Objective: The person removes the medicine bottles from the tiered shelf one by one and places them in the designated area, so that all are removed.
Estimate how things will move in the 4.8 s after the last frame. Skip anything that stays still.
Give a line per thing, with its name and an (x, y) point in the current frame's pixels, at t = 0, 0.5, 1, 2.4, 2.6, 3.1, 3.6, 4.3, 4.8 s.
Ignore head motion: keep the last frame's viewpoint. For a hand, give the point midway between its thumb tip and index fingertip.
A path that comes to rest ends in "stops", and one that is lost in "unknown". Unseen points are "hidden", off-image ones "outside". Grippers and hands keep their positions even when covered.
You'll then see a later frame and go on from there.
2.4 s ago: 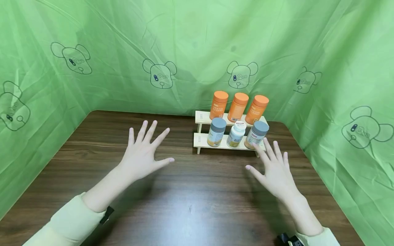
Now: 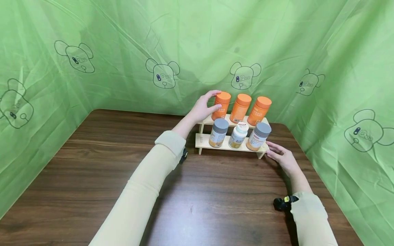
orange medicine bottle: (222, 107) (222, 107) (218, 106) (194, 104) (189, 107) (184, 114) (180, 117) stops
left hand: (221, 98) (222, 98) (217, 98) (191, 96) (186, 99) (180, 107) (177, 110) (174, 113) (174, 109)

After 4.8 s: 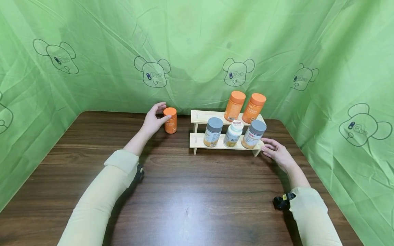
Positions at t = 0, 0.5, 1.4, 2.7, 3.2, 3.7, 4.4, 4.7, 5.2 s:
orange medicine bottle: (235, 106) (235, 106) (235, 106) (235, 106) (235, 106) (235, 107) (230, 106) (229, 104) (226, 101)
left hand: (166, 109) (170, 104) (197, 92) (233, 92) (239, 94) (240, 96) (235, 94) (235, 92) (231, 89)

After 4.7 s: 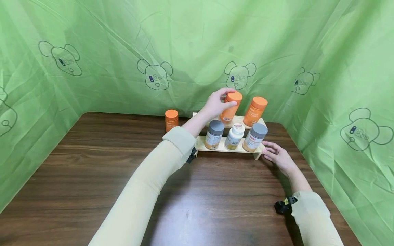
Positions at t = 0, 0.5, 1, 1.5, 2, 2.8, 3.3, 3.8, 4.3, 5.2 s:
orange medicine bottle: (231, 107) (228, 103) (223, 101) (214, 99) (200, 101) (175, 101) (161, 105) (155, 110) (153, 116) (153, 122)
left hand: (236, 95) (233, 92) (228, 90) (217, 86) (202, 88) (173, 90) (158, 95) (152, 102) (150, 107) (150, 113)

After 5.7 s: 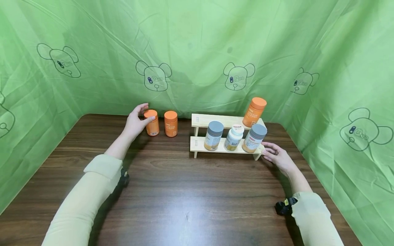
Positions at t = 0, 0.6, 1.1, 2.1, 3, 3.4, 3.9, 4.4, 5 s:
left hand: (148, 110) (154, 104) (166, 101) (201, 96) (238, 95) (247, 98) (252, 96) (257, 99) (259, 103)

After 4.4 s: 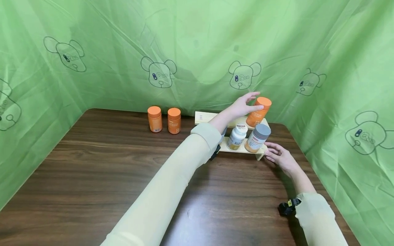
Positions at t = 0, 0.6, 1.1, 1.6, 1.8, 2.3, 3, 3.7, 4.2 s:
orange medicine bottle: (259, 112) (258, 112) (255, 111) (254, 111) (253, 111) (249, 110) (246, 103) (244, 95) (234, 94)
left hand: (263, 98) (264, 103) (260, 104) (259, 103) (258, 103) (255, 101) (252, 91) (249, 81) (240, 80)

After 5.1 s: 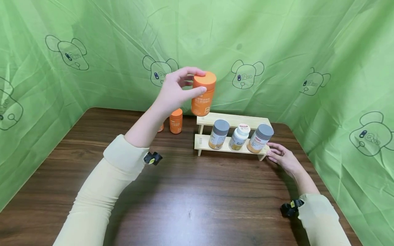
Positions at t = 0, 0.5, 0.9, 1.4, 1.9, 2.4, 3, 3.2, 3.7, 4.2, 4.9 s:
orange medicine bottle: (203, 94) (179, 99) (159, 102) (142, 105) (136, 110) (137, 116) stops
left hand: (204, 80) (177, 86) (154, 89) (136, 95) (131, 101) (133, 108) (134, 110) (134, 110) (135, 108) (146, 106) (172, 109)

